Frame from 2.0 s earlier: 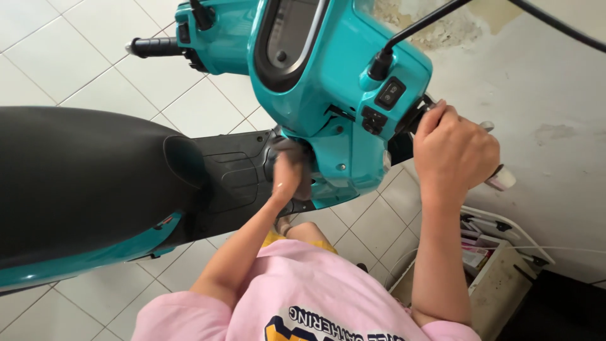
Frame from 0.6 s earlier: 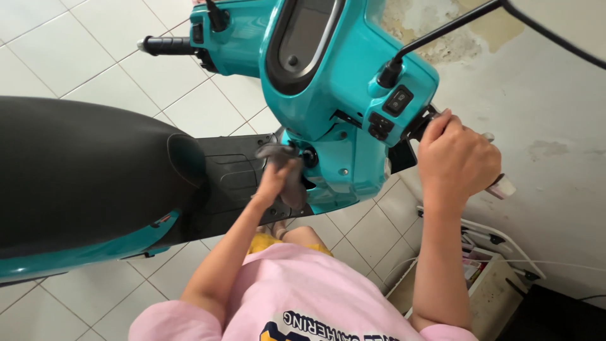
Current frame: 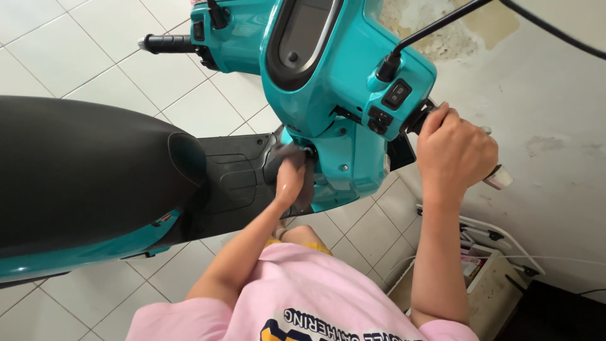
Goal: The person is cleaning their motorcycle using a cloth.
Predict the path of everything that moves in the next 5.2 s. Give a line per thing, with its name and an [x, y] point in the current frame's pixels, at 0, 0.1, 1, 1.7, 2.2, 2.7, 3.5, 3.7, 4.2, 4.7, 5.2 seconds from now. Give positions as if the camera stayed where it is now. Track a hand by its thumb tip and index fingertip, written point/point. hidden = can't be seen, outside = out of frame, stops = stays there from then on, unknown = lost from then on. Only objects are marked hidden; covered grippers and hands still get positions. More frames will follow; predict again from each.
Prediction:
gray and yellow cleaning cloth: [294, 169] [289, 189] [301, 161] [305, 171] [305, 160] [302, 171] [303, 159] [301, 163] [294, 169] [301, 165] [298, 165]
left hand: [302, 167]/[294, 160] [290, 180]/[284, 172] [308, 153]/[296, 152] [306, 150]/[297, 152] [312, 159]/[295, 142] [307, 155]/[291, 146] [313, 161]/[304, 151] [308, 171]/[304, 155] [292, 185]/[301, 172] [302, 159]/[302, 158] [310, 168]/[312, 169]

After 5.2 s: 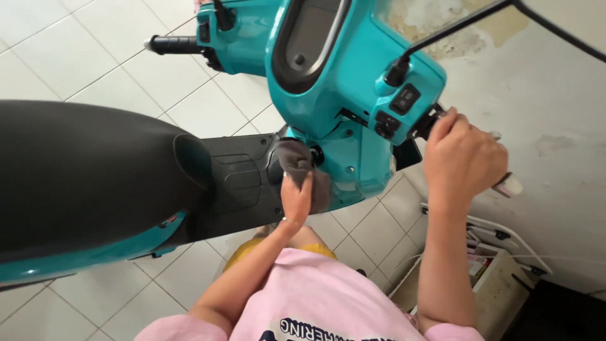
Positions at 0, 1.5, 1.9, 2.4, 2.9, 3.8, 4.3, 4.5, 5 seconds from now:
gray and yellow cleaning cloth: [303, 170] [348, 181] [355, 160] [338, 228] [304, 244] [365, 168] [317, 73] outside [276, 54]
left hand: [315, 174]/[317, 174] [345, 199]/[353, 176] [358, 167]/[357, 146] [338, 243]/[338, 221] [299, 239]/[299, 226] [214, 183]/[225, 170] [237, 136]/[244, 123] [261, 133]/[263, 104] [217, 124]/[219, 114]
right hand: [460, 116]/[454, 141] [455, 111]/[450, 139] [453, 112]/[449, 140] [452, 118]/[454, 133] [315, 286]/[317, 251] [361, 191]/[382, 190] [289, 90]/[303, 40] outside [237, 51]/[236, 18]

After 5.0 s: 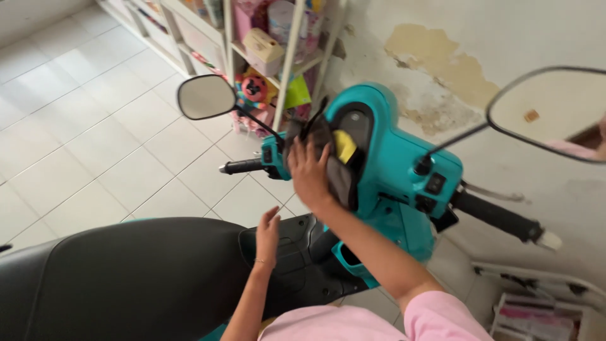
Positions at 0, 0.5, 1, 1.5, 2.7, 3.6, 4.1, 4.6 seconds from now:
gray and yellow cleaning cloth: [327, 161] [361, 201] [355, 225] [417, 245] [441, 237] [431, 165] [441, 235] [435, 244]
left hand: [280, 217]/[279, 208] [314, 211]/[311, 189] [328, 223]/[331, 197] [324, 241]/[330, 226] [409, 216]/[401, 213] [404, 219]/[396, 204] [402, 221]/[397, 207] [397, 241]/[390, 226]
right hand: [298, 164]/[295, 143] [353, 222]/[347, 203] [355, 249]/[348, 230] [401, 259]/[403, 237] [430, 236]/[432, 219] [415, 210]/[414, 198] [428, 241]/[424, 223] [422, 254]/[418, 237]

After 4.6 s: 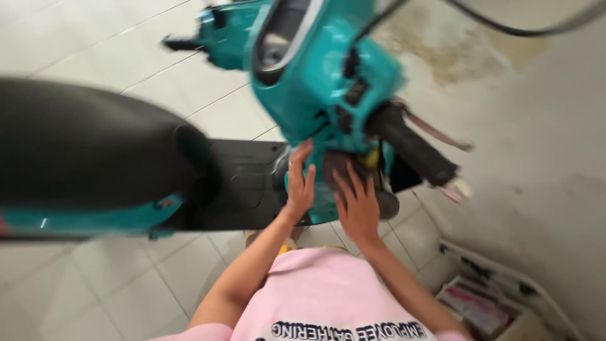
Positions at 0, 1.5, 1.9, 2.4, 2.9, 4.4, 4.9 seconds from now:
gray and yellow cleaning cloth: [355, 180] [150, 248] [124, 191] [42, 189] [26, 207] outside outside
left hand: [312, 163]/[309, 145] [113, 252]/[121, 233] [63, 279]/[79, 269] [66, 310]/[79, 299] [45, 305]/[58, 297] outside outside
right hand: [338, 187]/[340, 167] [165, 215]/[173, 213] [111, 184]/[126, 175] [66, 226]/[44, 228] [27, 233]/[12, 247] outside outside

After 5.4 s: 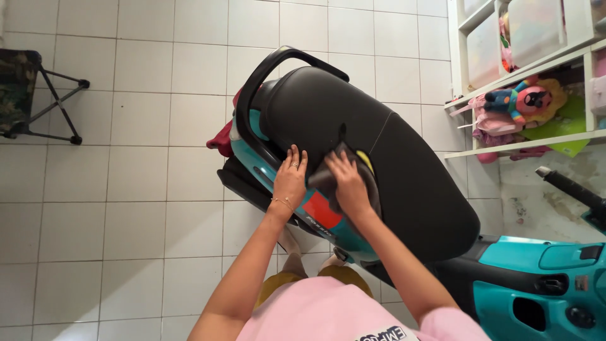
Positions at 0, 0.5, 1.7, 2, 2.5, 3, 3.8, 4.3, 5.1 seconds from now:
gray and yellow cleaning cloth: [345, 178] [391, 221] [488, 221] [473, 244] [578, 200] [579, 194] [502, 208] [494, 288] outside
left hand: [296, 175]/[303, 150] [296, 179]/[304, 154] [438, 189]/[439, 169] [440, 185]/[440, 164] [438, 183]/[438, 163] unknown
right hand: [342, 178]/[327, 155] [401, 209]/[404, 189] [470, 212]/[469, 194] [479, 205]/[478, 204] [571, 202]/[581, 186] [579, 181]/[585, 175] [519, 214]/[521, 204] [536, 308]/[527, 292] outside

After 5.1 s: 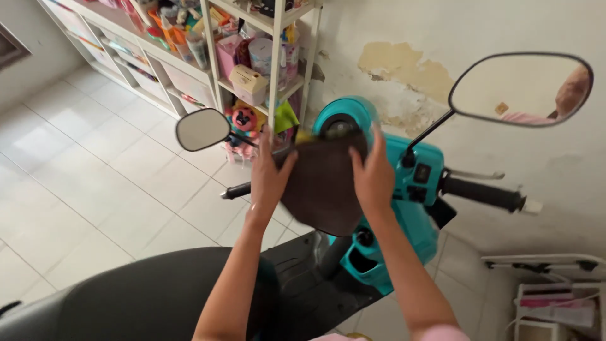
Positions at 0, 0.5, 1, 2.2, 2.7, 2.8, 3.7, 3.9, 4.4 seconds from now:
gray and yellow cleaning cloth: [324, 182] [324, 171] [311, 173] [319, 174] [341, 156] [346, 170] [397, 255] [399, 239] [397, 239]
left hand: [297, 160]/[276, 133] [271, 192]/[272, 177] [246, 207]/[240, 182] [268, 200]/[254, 169] [265, 200]/[253, 168] [264, 200]/[253, 168] [291, 241]/[284, 216] [315, 259]/[321, 235] [345, 258]/[357, 237]
right hand: [346, 156]/[365, 139] [303, 166]/[306, 138] [297, 178]/[294, 155] [318, 173]/[317, 150] [342, 150]/[349, 128] [345, 171]/[356, 148] [390, 256]/[395, 235] [377, 245]/[393, 225] [398, 221]/[405, 207]

